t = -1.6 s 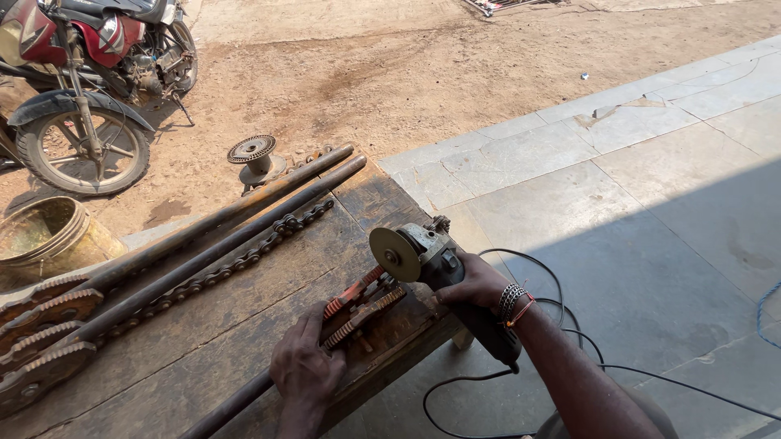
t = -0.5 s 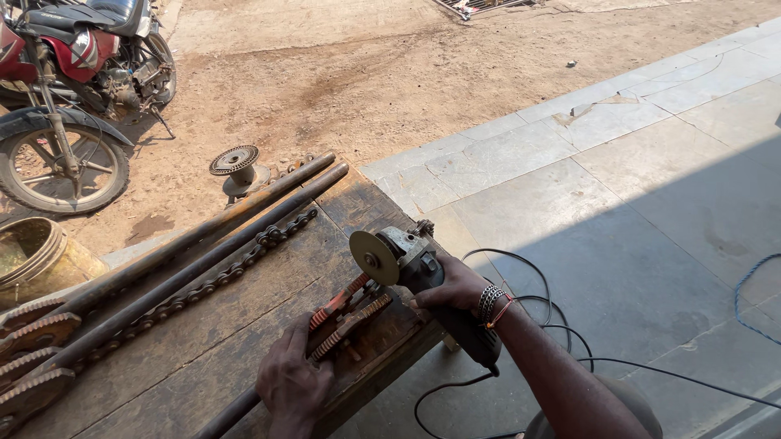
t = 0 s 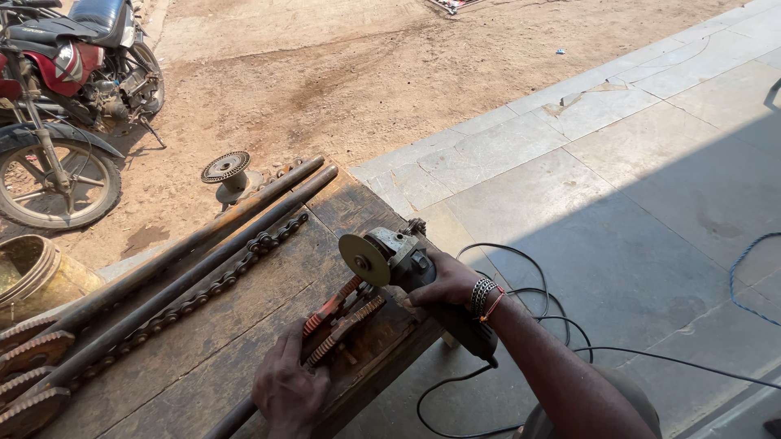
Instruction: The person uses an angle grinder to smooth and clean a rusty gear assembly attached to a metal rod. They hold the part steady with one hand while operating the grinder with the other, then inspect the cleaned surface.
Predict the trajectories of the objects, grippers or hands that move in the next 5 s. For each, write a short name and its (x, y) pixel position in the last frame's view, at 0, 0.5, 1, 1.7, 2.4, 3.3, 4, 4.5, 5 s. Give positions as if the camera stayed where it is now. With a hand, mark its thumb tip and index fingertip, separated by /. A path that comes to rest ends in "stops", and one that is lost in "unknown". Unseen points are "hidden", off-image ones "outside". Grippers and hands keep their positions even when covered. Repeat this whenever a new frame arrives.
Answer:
black corded angle grinder: (419, 280) (420, 278) (426, 277) (427, 279) (419, 277) (424, 281) (433, 283) (433, 284) (439, 278)
right hand: (411, 304)/(418, 262) (412, 302)/(416, 264) (418, 302)/(418, 265) (421, 302)/(420, 266) (413, 301)/(415, 265) (417, 303)/(421, 264) (423, 307)/(423, 269) (423, 307)/(422, 274) (424, 293)/(427, 270)

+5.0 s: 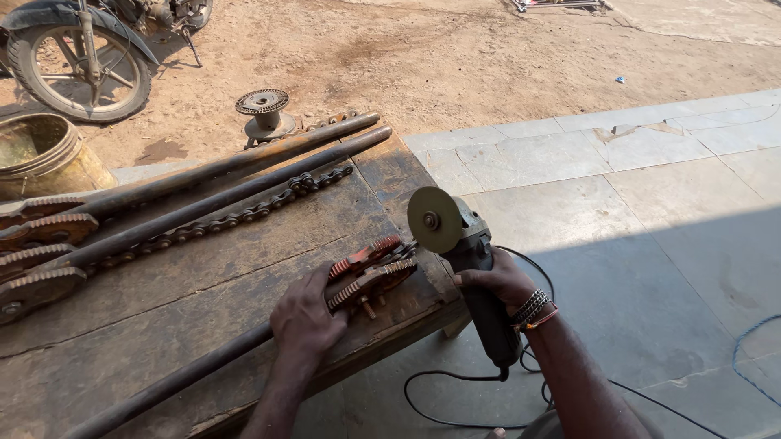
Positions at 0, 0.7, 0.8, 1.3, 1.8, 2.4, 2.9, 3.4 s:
black corded angle grinder: (472, 268) (490, 264) (489, 262) (478, 261) (478, 263) (483, 261) (481, 262) (543, 245)
chain pipe wrench with red toothed jaws: (262, 333) (245, 349) (246, 348) (244, 351) (247, 348) (248, 346) (249, 341) (267, 340)
left hand: (337, 315)/(325, 265) (344, 318)/(315, 275) (344, 318)/(315, 280) (344, 320)/(313, 291) (339, 319)/(309, 298) (334, 321)/(306, 290) (326, 317)/(305, 283) (331, 326)/(305, 282)
right hand: (456, 279)/(459, 258) (478, 278)/(473, 256) (477, 278)/(471, 256) (470, 270)/(462, 256) (470, 271)/(466, 255) (477, 259)/(467, 260) (517, 236)/(466, 255) (557, 226)/(525, 236)

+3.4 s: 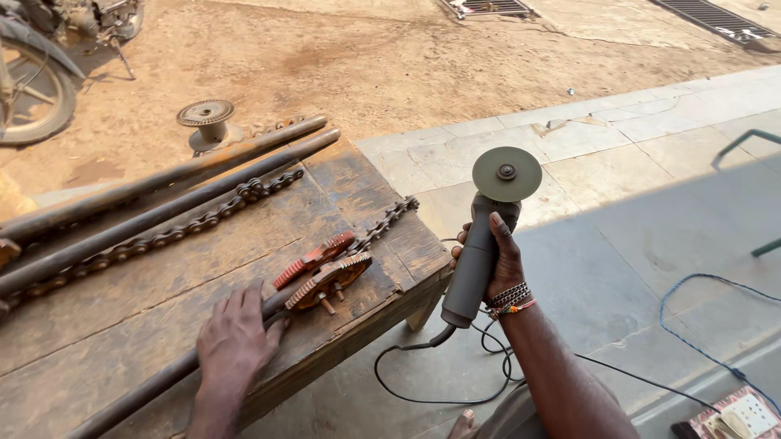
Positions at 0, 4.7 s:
chain pipe wrench with red toothed jaws: (214, 344) (192, 341)
left hand: (283, 326)/(255, 282) outside

